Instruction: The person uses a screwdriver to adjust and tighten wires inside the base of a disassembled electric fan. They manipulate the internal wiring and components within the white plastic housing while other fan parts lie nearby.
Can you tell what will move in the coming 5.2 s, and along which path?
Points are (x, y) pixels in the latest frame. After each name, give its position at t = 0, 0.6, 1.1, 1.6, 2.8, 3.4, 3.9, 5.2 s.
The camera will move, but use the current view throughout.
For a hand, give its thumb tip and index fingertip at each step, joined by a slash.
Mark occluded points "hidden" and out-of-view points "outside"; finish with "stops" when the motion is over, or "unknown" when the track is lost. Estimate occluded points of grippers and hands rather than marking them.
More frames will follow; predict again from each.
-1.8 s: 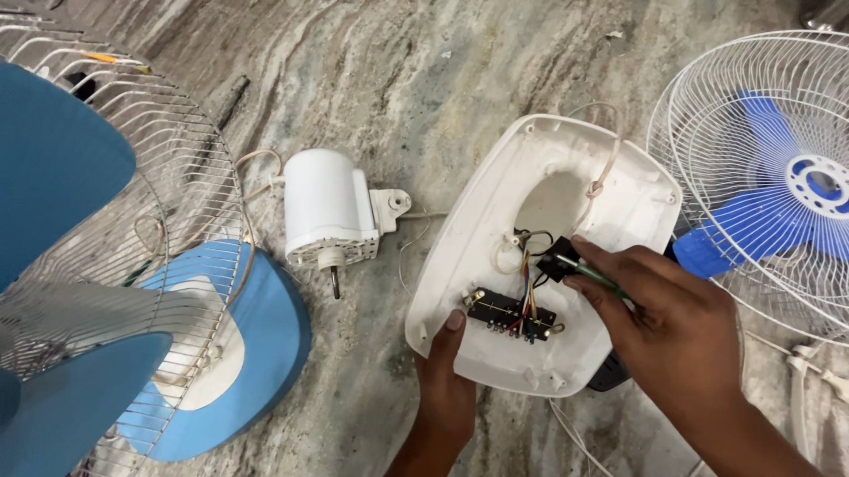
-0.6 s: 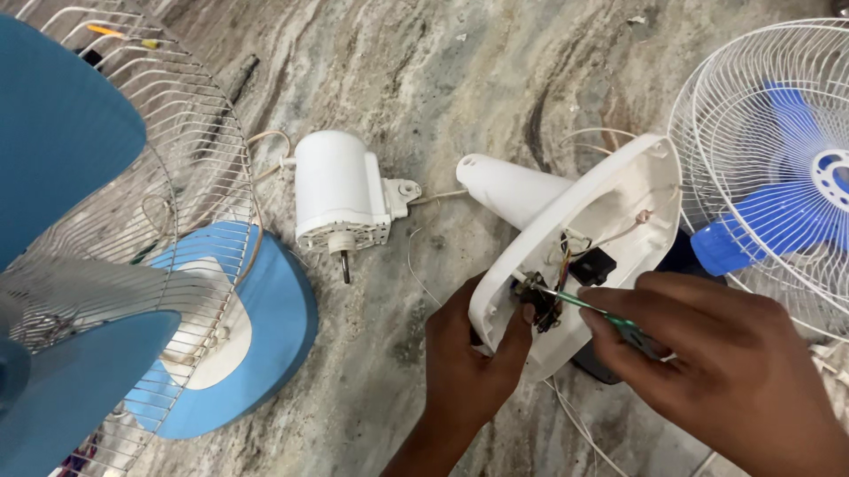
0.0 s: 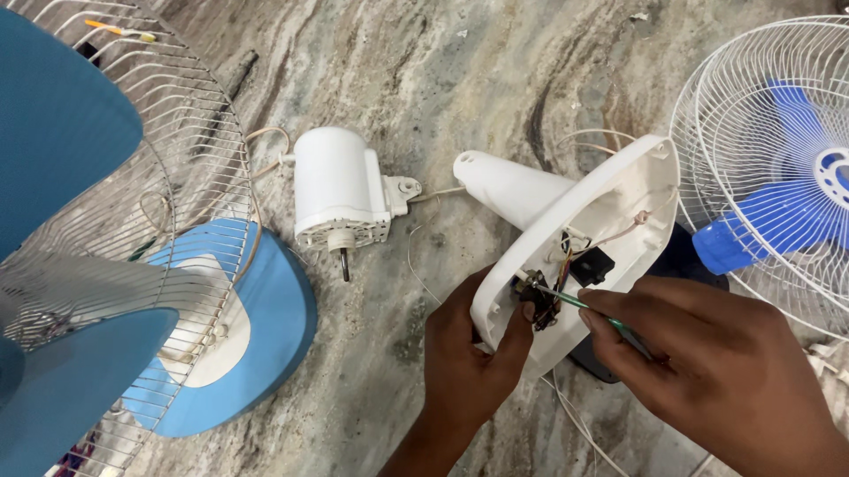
white plastic fan base housing: (573, 249) (566, 250) (551, 247) (551, 248) (567, 252) (561, 249) (550, 244) (553, 245)
green-handled screwdriver: (608, 319) (576, 307) (568, 301) (555, 294) (602, 300) (601, 310) (550, 295) (594, 313)
left hand: (526, 307)/(513, 268) (520, 304)/(505, 260) (519, 300)/(504, 257) (518, 297)/(503, 256) (526, 302)/(505, 256) (519, 298)/(500, 259) (511, 294)/(493, 251) (511, 293)/(488, 248)
right hand: (604, 340)/(600, 309) (595, 337)/(587, 305) (588, 303)/(573, 320) (592, 322)/(570, 291) (594, 317)/(583, 282) (595, 328)/(586, 298) (578, 329)/(565, 297) (588, 324)/(578, 290)

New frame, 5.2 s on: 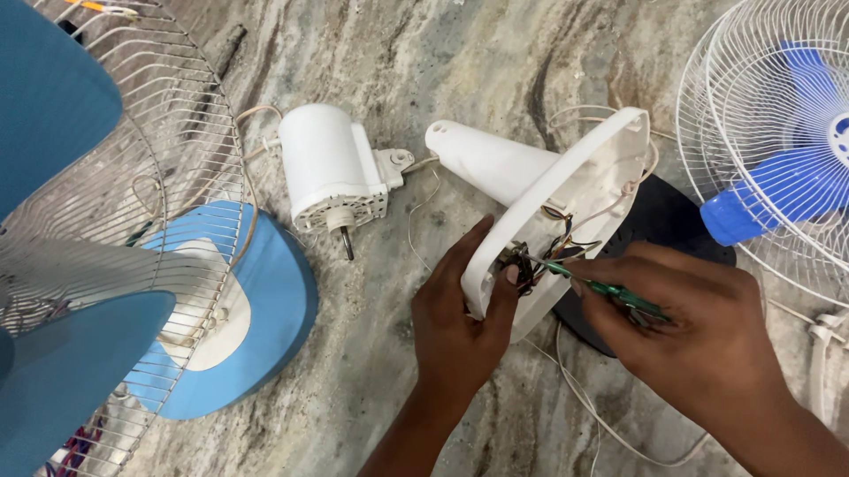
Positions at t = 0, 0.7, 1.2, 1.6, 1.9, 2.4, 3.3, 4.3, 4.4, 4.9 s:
white plastic fan base housing: (554, 216) (554, 218) (555, 216) (527, 170) (516, 161) (508, 160) (516, 170) (482, 179) (467, 176) (437, 184)
green-handled screwdriver: (597, 286) (589, 292) (563, 271) (628, 220) (617, 225) (634, 246) (605, 290) outside outside outside
left hand: (511, 267)/(487, 221) (511, 274)/(496, 222) (517, 272)/(498, 222) (465, 252)/(454, 227) (453, 248)/(440, 219) (451, 248)/(440, 219) (445, 259)/(435, 234) (451, 245)/(429, 209) (444, 245)/(418, 208) (411, 239)/(398, 210)
right hand: (591, 297)/(580, 263) (575, 296)/(570, 269) (592, 285)/(568, 282) (645, 248)/(621, 260) (633, 249)/(611, 257) (616, 267)/(607, 264) (575, 297)/(570, 241) unknown

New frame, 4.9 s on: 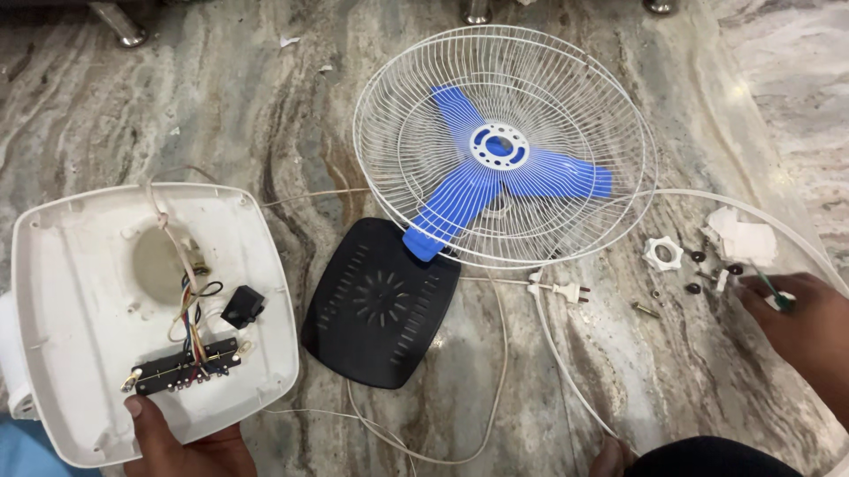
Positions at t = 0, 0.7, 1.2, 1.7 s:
green-handled screwdriver: (775, 293) (764, 284) (766, 286) (768, 235)
right hand: (741, 288)/(751, 283) (738, 284)/(749, 279) (734, 292)/(751, 283) (724, 252)/(759, 235)

